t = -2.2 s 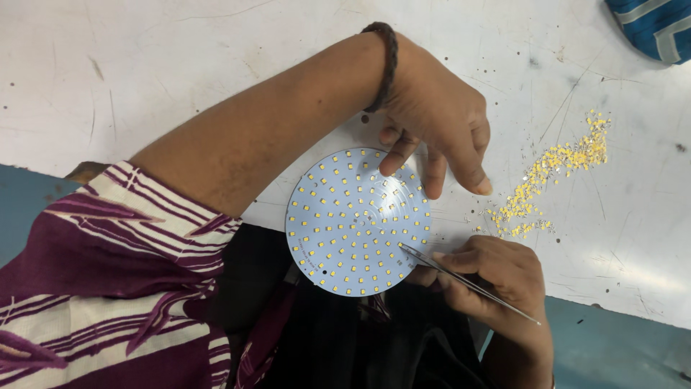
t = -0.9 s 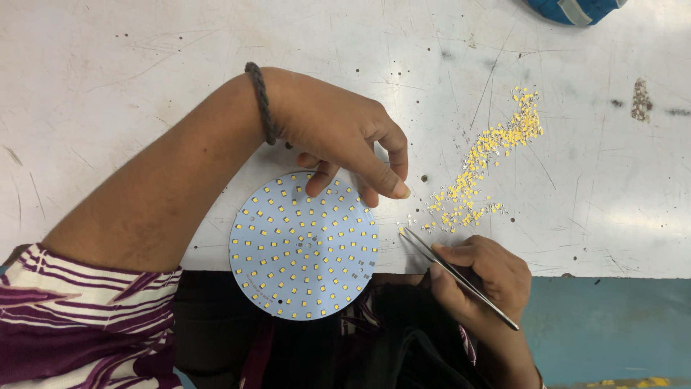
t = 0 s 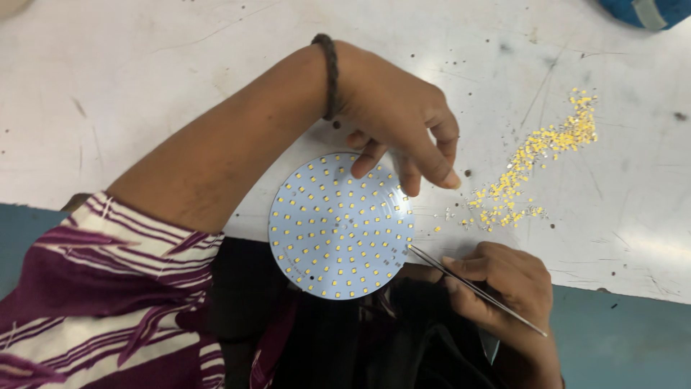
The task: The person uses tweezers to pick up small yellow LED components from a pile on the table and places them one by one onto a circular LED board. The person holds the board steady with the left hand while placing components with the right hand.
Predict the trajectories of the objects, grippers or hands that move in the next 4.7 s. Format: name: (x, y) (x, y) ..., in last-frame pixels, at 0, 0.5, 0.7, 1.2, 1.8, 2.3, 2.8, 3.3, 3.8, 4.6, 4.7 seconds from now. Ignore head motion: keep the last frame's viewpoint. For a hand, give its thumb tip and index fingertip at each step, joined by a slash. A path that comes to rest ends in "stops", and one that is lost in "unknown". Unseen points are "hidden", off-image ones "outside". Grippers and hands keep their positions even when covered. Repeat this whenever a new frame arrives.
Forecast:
metal tweezers: (477, 290) (462, 291) (496, 291) (496, 278) (501, 280) (478, 287) (517, 270) (506, 275) (493, 291) (436, 312) (440, 306)
small yellow LED chip: (409, 246) (394, 250) hidden hidden hidden hidden hidden hidden hidden hidden hidden
small yellow LED chip: (437, 229) (437, 229) (437, 229) (437, 229) (435, 235) (406, 252) hidden hidden hidden hidden hidden
left hand: (445, 192)/(422, 176) (445, 190)/(422, 175) (447, 189)/(424, 174) (448, 187)/(424, 175) (445, 187)/(423, 173) (446, 187)/(423, 174) (445, 183)/(422, 172) (444, 184)/(423, 171) (443, 185)/(420, 169) (436, 186)/(416, 171) (435, 178)/(419, 165)
right hand: (444, 276)/(453, 266) (430, 278)/(436, 267) (453, 268)/(465, 259) (464, 265)/(478, 251) (465, 267)/(477, 257) (443, 283)/(456, 272) (478, 260)/(489, 248) (470, 263)/(483, 250) (454, 274)/(463, 264) (408, 286)/(419, 280) (420, 280)/(433, 273)

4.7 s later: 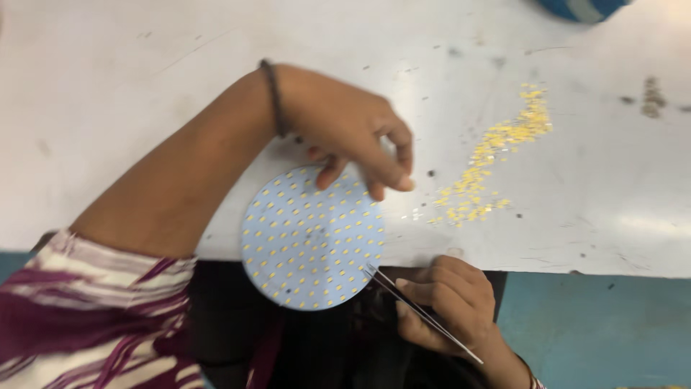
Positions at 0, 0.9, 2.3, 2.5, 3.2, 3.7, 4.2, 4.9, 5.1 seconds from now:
round LED board: (313, 238) (319, 232) (321, 227) (321, 230) (340, 222) (338, 222) (349, 213) (382, 290) (382, 290)
metal tweezers: (424, 314) (502, 267) (565, 265) (570, 251) (464, 288) (461, 289) (491, 285) (501, 335) (497, 351)
left hand: (402, 190)/(390, 177) (407, 186)/(396, 170) (414, 181)/(403, 167) (419, 188)/(404, 172) (424, 183)/(409, 163) (423, 182)/(406, 163) (428, 175)/(412, 161) (288, 378)/(316, 348) (330, 343)/(358, 315)
right hand: (403, 290)/(415, 283) (476, 248)/(488, 244) (575, 264)/(553, 261) (592, 253)/(575, 259) (434, 276)/(445, 268) (432, 277)/(446, 271) (488, 277)/(471, 266) (510, 336)/(484, 332) (503, 359)/(472, 345)

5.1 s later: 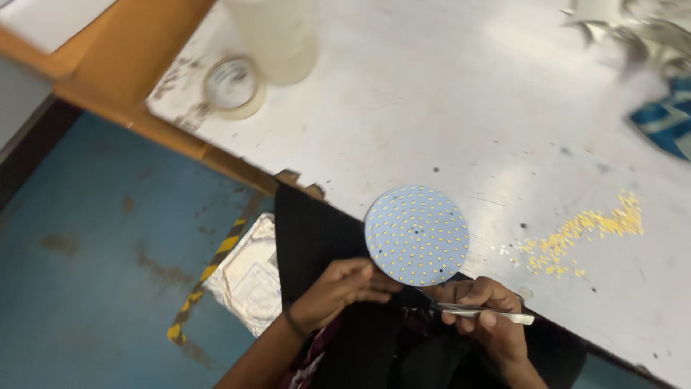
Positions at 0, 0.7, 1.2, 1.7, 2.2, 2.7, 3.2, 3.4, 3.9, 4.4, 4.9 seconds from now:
round LED board: (417, 236) (280, 196) (162, 67) (208, 102) (275, 151) (269, 161) (275, 165) (275, 163) (280, 162) (376, 118) (449, 96)
metal tweezers: (482, 312) (487, 331) (546, 339) (588, 356) hidden hidden hidden hidden hidden hidden hidden
left hand: (368, 265)/(389, 272) (244, 234)/(263, 226) (138, 112)/(156, 106) (170, 144)/(185, 143) (216, 174)/(237, 178) (214, 186)/(235, 181) (218, 188)/(241, 182) (218, 188)/(240, 181) (221, 185)/(244, 180) (313, 134)/(334, 133) (393, 99)/(410, 107)
right hand: (485, 315)/(465, 308) (482, 335)/(467, 319) (546, 341)/(530, 329) (551, 338)/(533, 323) (432, 242)/(436, 239) (422, 236)/(428, 232) (421, 240)/(428, 234) (420, 241)/(428, 235) (420, 245)/(428, 237) (424, 252)/(431, 246) (423, 252)/(432, 243)

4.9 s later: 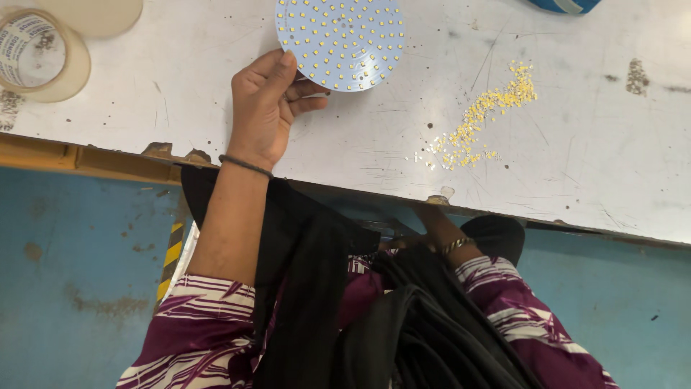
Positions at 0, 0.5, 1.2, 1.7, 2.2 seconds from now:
round LED board: (340, 32) (334, 32) (344, 38) (348, 41) (350, 43)
right hand: (394, 201)/(399, 190) (389, 203)/(396, 189) (391, 199)/(397, 198) (383, 198)/(390, 201) (380, 195)/(386, 197)

